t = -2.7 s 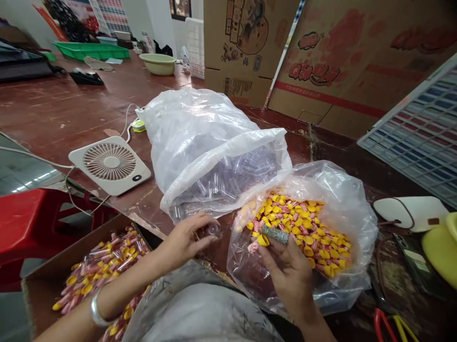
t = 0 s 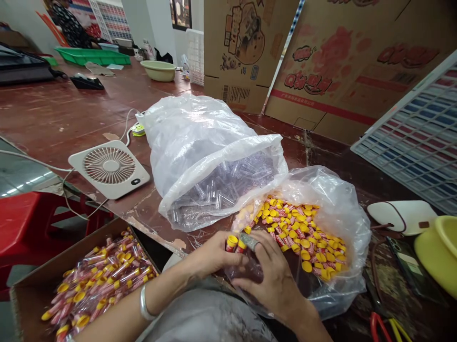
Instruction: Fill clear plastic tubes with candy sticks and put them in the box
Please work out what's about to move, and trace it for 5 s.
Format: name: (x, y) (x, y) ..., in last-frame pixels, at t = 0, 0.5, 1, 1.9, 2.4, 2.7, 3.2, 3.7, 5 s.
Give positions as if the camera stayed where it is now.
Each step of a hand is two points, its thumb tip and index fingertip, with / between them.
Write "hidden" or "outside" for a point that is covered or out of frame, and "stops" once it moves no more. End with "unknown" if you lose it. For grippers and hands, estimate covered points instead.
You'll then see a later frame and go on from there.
pink candy stick with yellow cap: (231, 243) (223, 208) (226, 251) (201, 258) hidden hidden hidden hidden hidden
pink candy stick with yellow cap: (241, 245) (240, 249) (238, 252) (213, 256) hidden hidden hidden hidden hidden
pink candy stick with yellow cap: hidden (263, 250) (254, 248) (222, 260) hidden hidden hidden hidden hidden
clear plastic tube: hidden hidden hidden hidden hidden hidden (221, 235) (230, 254) hidden
pink candy stick with yellow cap: hidden hidden hidden hidden hidden hidden (256, 233) (241, 244) (211, 209)
left hand: (252, 260)/(249, 256) (220, 204)/(227, 205) (250, 271)/(239, 266) (220, 272)/(219, 264) unknown
right hand: (234, 275)/(248, 240) (267, 250)/(260, 246) (261, 252)/(264, 250) (228, 284)/(240, 247) (258, 247)/(251, 245) (259, 244)/(259, 248) (262, 237)/(264, 232) (243, 254)/(244, 240) (271, 240)/(273, 241)

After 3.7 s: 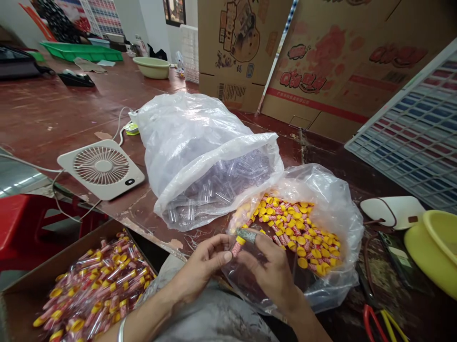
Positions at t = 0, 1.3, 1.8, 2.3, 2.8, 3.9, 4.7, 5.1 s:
pink candy stick with yellow cap: (238, 244) (207, 209) (223, 244) (222, 242) (189, 218) (221, 249) hidden hidden
pink candy stick with yellow cap: hidden (265, 240) (240, 243) (235, 243) hidden (233, 246) hidden hidden
left hand: (236, 254)/(240, 245) (207, 207)/(215, 205) (245, 261)/(239, 256) (240, 252)/(234, 261) (183, 217)/(193, 215) (247, 257)/(243, 259) (91, 254)/(85, 255) (164, 232)/(169, 231)
right hand: (240, 254)/(241, 239) (267, 239)/(270, 240) (244, 248)/(243, 234) (219, 270)/(233, 243) (292, 244)/(291, 246) (232, 274)/(245, 244) unknown

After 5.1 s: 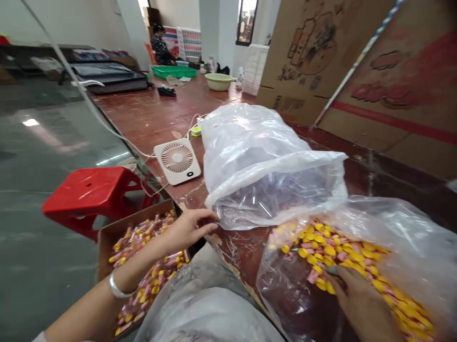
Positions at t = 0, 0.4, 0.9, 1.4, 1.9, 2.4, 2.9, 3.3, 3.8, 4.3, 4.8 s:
clear plastic tube: hidden hidden (262, 246) (277, 268) (277, 244) hidden hidden hidden hidden hidden hidden
pink candy stick with yellow cap: hidden hidden (304, 270) (291, 266) (283, 238) (268, 218) (272, 271) (277, 254) (270, 242) (264, 233) (270, 253)
pink candy stick with yellow cap: hidden hidden hidden hidden hidden (314, 290) (295, 275) (296, 262) (284, 247) (275, 235) (282, 255)
pink candy stick with yellow cap: hidden hidden hidden hidden hidden hidden hidden hidden hidden (326, 275) (296, 261)
clear plastic tube: hidden hidden hidden hidden hidden hidden hidden hidden hidden (288, 238) (293, 269)
left hand: (218, 224)/(220, 224) (247, 203)/(245, 199) (268, 256)/(271, 251) (296, 287)/(291, 280) (286, 253)/(292, 251) (266, 213)/(272, 214) (283, 275)/(292, 276) (306, 275)/(297, 273) (281, 210)/(283, 213) (286, 247)/(281, 243) (301, 274)/(295, 275)
right hand: (331, 273)/(328, 274) (328, 281)/(320, 278) (303, 266)/(309, 273) (287, 284)/(292, 265) (306, 281)/(326, 257) (317, 291)/(310, 288) (307, 275)/(309, 285) (277, 282)/(298, 268) (338, 300)/(334, 294) (331, 279)/(333, 268) (284, 290)/(301, 261)

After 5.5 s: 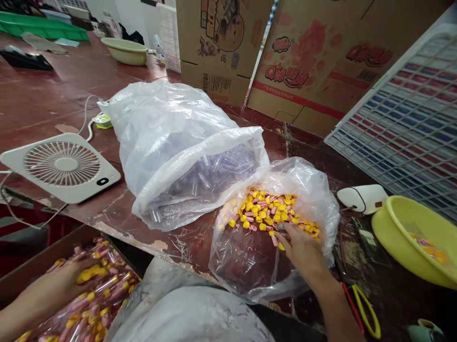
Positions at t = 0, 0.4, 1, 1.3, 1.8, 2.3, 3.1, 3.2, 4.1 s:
clear plastic tube: hidden hidden (206, 217) (220, 244) hidden hidden hidden hidden hidden
pink candy stick with yellow cap: hidden (269, 234) (255, 231) (229, 236) (212, 228) (188, 198) (214, 240) (217, 241) (203, 228)
pink candy stick with yellow cap: hidden hidden hidden hidden hidden (245, 233) (229, 237) (229, 240) (216, 226)
right hand: (274, 234)/(277, 231) (272, 235)/(272, 232) (259, 236)/(260, 223) (230, 249)/(228, 229) (228, 254)/(235, 227) (262, 235)/(254, 237) (215, 259)/(229, 235) (212, 263)/(227, 236) (246, 232)/(251, 232)

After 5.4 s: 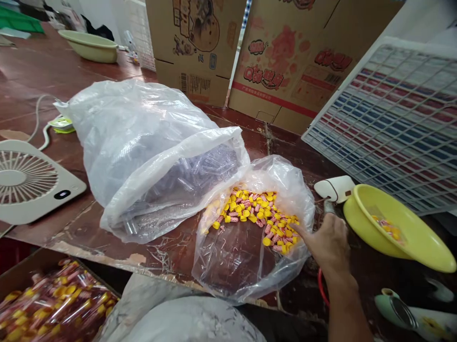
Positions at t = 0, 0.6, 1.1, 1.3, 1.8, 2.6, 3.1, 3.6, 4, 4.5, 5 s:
clear plastic bag of candy sticks: (256, 228) (259, 217) (259, 226) stops
pink candy stick with yellow cap: hidden hidden hidden hidden (241, 232) (214, 237) (185, 224) (163, 214) (161, 234) (183, 261) (187, 252)
clear plastic tube: hidden hidden hidden hidden hidden (206, 245) hidden hidden hidden (181, 268) (185, 259)
pink candy stick with yellow cap: hidden hidden hidden hidden hidden hidden hidden hidden (222, 241) (209, 247) (203, 248)
right hand: (295, 220)/(317, 216) (306, 187)/(309, 181) (295, 224)/(299, 225) (253, 241)/(251, 246) (243, 233)/(248, 231) (198, 260)/(209, 235) (255, 257)/(249, 247) (239, 256)/(235, 249) (230, 258)/(226, 262) (211, 246)/(209, 238) (188, 277)/(199, 244)

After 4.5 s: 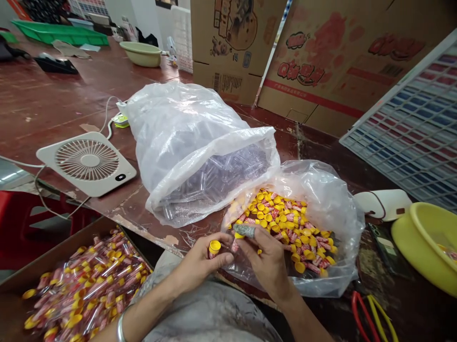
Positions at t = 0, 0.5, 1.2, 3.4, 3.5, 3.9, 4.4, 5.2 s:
pink candy stick with yellow cap: (214, 248) (218, 240) (186, 205) hidden hidden hidden hidden hidden
pink candy stick with yellow cap: (237, 240) (231, 241) (196, 204) hidden hidden hidden hidden hidden
pink candy stick with yellow cap: hidden hidden hidden hidden hidden (261, 237) (232, 232) hidden
left hand: (236, 255)/(236, 249) (240, 250)/(238, 248) (202, 211)/(200, 205) unknown
right hand: (241, 240)/(238, 232) (218, 264)/(230, 236) (262, 252)/(260, 252) (253, 240)/(252, 238) (255, 240)/(252, 239) (262, 236)/(263, 236) (234, 243)/(235, 225) (253, 243)/(244, 240)

